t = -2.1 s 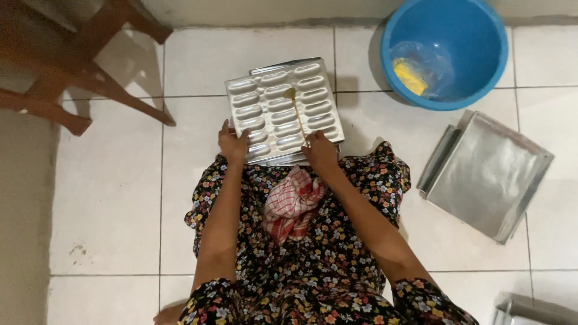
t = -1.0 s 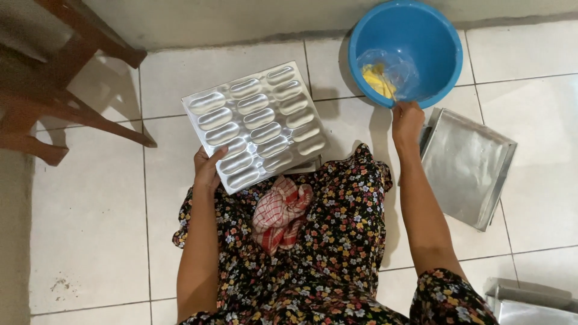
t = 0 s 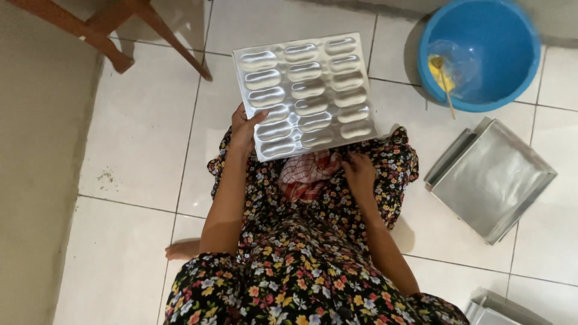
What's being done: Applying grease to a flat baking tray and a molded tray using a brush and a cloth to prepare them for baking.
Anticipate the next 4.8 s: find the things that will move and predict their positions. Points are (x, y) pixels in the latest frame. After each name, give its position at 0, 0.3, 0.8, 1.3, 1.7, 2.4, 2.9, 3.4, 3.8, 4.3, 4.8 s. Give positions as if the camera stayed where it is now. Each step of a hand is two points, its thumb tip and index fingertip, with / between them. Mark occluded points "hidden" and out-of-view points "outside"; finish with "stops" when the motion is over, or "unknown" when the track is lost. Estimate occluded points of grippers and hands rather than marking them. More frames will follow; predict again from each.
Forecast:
molded metal baking tray: (306, 97) (297, 94) (312, 96) (337, 104) (351, 135) (343, 126) (343, 113) (327, 132) (329, 130) (327, 130) (324, 128)
red and white checked cloth: (307, 176) (302, 175) (334, 188) (351, 166) (340, 175) (345, 159) (345, 153) (342, 159) (347, 146) (346, 148) (341, 144)
left hand: (266, 113)/(258, 103) (255, 113)/(250, 107) (283, 116)/(273, 104) (316, 138)/(305, 116) (328, 155)/(320, 129) (318, 156)/(314, 122) (300, 140)/(289, 106) (280, 133)/(269, 112) (284, 118)/(277, 104) (278, 119)/(272, 104) (277, 114)/(272, 99)
right hand: (344, 160)/(349, 151) (310, 153)/(316, 148) (361, 169)/(360, 176) (387, 139)/(386, 138) (309, 147)/(317, 125) (355, 96)/(353, 75) (293, 121)/(282, 104) (287, 127)/(278, 112) (308, 98)/(304, 76) (304, 107)/(307, 81) (310, 97)/(313, 72)

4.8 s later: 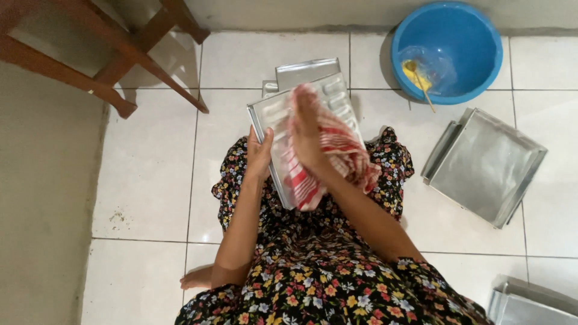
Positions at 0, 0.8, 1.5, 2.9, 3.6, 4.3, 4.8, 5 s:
molded metal baking tray: (311, 140) (314, 127) (316, 124) (320, 114) (308, 117) (331, 140) (317, 125) (317, 125)
red and white checked cloth: (329, 153) (318, 157) (320, 153) (317, 146) (324, 136) (344, 127) (331, 132) (352, 106)
left hand: (266, 131)/(260, 119) (254, 121)/(275, 115) (261, 120)/(271, 113) (284, 143)/(286, 141) (268, 163)/(252, 138) (306, 154)/(307, 130) (291, 148)/(284, 115) (294, 155)/(284, 119)
right hand: (293, 113)/(294, 91) (267, 136)/(261, 113) (268, 135)/(261, 111) (267, 137)/(254, 126) (290, 91)/(281, 66) (281, 118)/(269, 98) (278, 130)/(264, 109) (341, 63)/(345, 31)

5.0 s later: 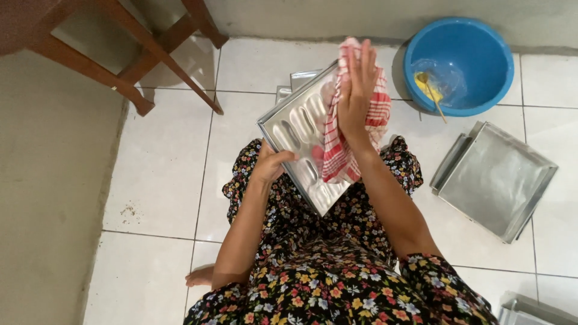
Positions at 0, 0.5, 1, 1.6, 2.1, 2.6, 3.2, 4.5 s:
molded metal baking tray: (321, 133) (316, 128) (315, 144) (314, 130) (320, 148) (321, 153) (322, 153) (324, 146)
red and white checked cloth: (355, 116) (346, 118) (340, 130) (321, 148) (339, 139) (333, 152) (330, 147) (319, 159)
left hand: (298, 161)/(289, 126) (288, 154)/(278, 121) (287, 129)/(276, 126) (267, 111)/(269, 113) (283, 120)/(279, 124) (271, 120)/(276, 125) (277, 117)/(284, 126) (280, 112)/(288, 129)
right hand: (345, 75)/(350, 45) (347, 78)/(359, 55) (313, 91)/(312, 69) (282, 138)/(277, 112) (304, 81)/(303, 62) (297, 96)/(293, 70) (308, 84)/(306, 61) (288, 130)/(285, 107)

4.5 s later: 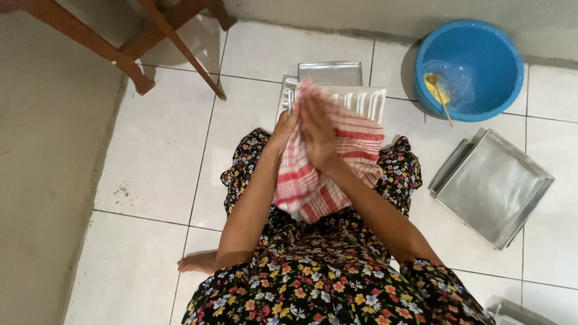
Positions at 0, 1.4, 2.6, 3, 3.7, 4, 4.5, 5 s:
molded metal baking tray: (334, 143) (326, 130) (331, 137) (337, 134) (327, 142) (318, 136) (322, 117) (322, 119)
red and white checked cloth: (329, 155) (322, 150) (342, 137) (367, 117) (345, 118) (345, 116) (331, 125) (328, 132)
left hand: (293, 104)/(299, 122) (279, 106)/(291, 122) (315, 142)/(309, 132) (292, 180)/(328, 144) (329, 151)/(326, 117) (316, 145)/(314, 111) (297, 119)/(286, 102) (294, 115)/(296, 106)
right hand: (299, 123)/(298, 99) (291, 126)/(287, 106) (317, 94)/(311, 80) (392, 58)/(377, 59) (315, 92)/(307, 77) (319, 92)/(318, 72) (291, 128)/(285, 110) (292, 131)/(297, 104)

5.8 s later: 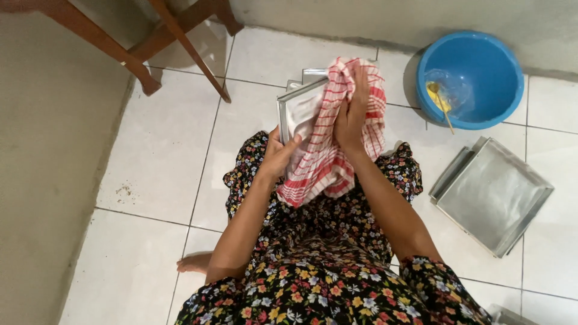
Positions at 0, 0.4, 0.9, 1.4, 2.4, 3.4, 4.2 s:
molded metal baking tray: (325, 126) (299, 100) (290, 108) (316, 137) (317, 140) (319, 144) (334, 135)
red and white checked cloth: (334, 135) (322, 138) (437, 177) (330, 138) (341, 137) (356, 131) (354, 111)
left hand: (298, 142)/(297, 139) (259, 109)/(260, 107) (257, 113)/(248, 95) (282, 145)/(284, 137) (295, 137)/(295, 134) (292, 156)/(295, 141) (322, 149)/(325, 126)
right hand: (343, 98)/(353, 69) (295, 170)/(283, 154) (508, 139)/(498, 120) (314, 107)/(316, 84) (336, 99)/(342, 78) (369, 77)/(368, 61) (362, 80)/(371, 58)

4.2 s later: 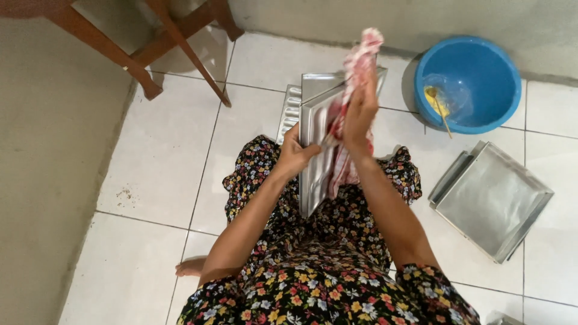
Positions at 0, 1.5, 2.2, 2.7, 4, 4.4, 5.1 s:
molded metal baking tray: (332, 137) (320, 135) (311, 96) (324, 117) (327, 138) (323, 132) (321, 129)
red and white checked cloth: (352, 113) (362, 124) (353, 132) (346, 128) (374, 116) (368, 133) (325, 144)
left hand: (320, 152)/(323, 129) (297, 134)/(298, 138) (273, 115)/(278, 116) (303, 119)/(300, 129) (309, 160)/(302, 132) (304, 141)/(290, 131) (280, 134)/(275, 132)
right hand: (360, 83)/(369, 61) (345, 79)/(348, 55) (346, 100)/(357, 78) (345, 96)/(358, 67) (376, 87)/(380, 65) (360, 95)/(367, 75) (294, 142)/(303, 118)

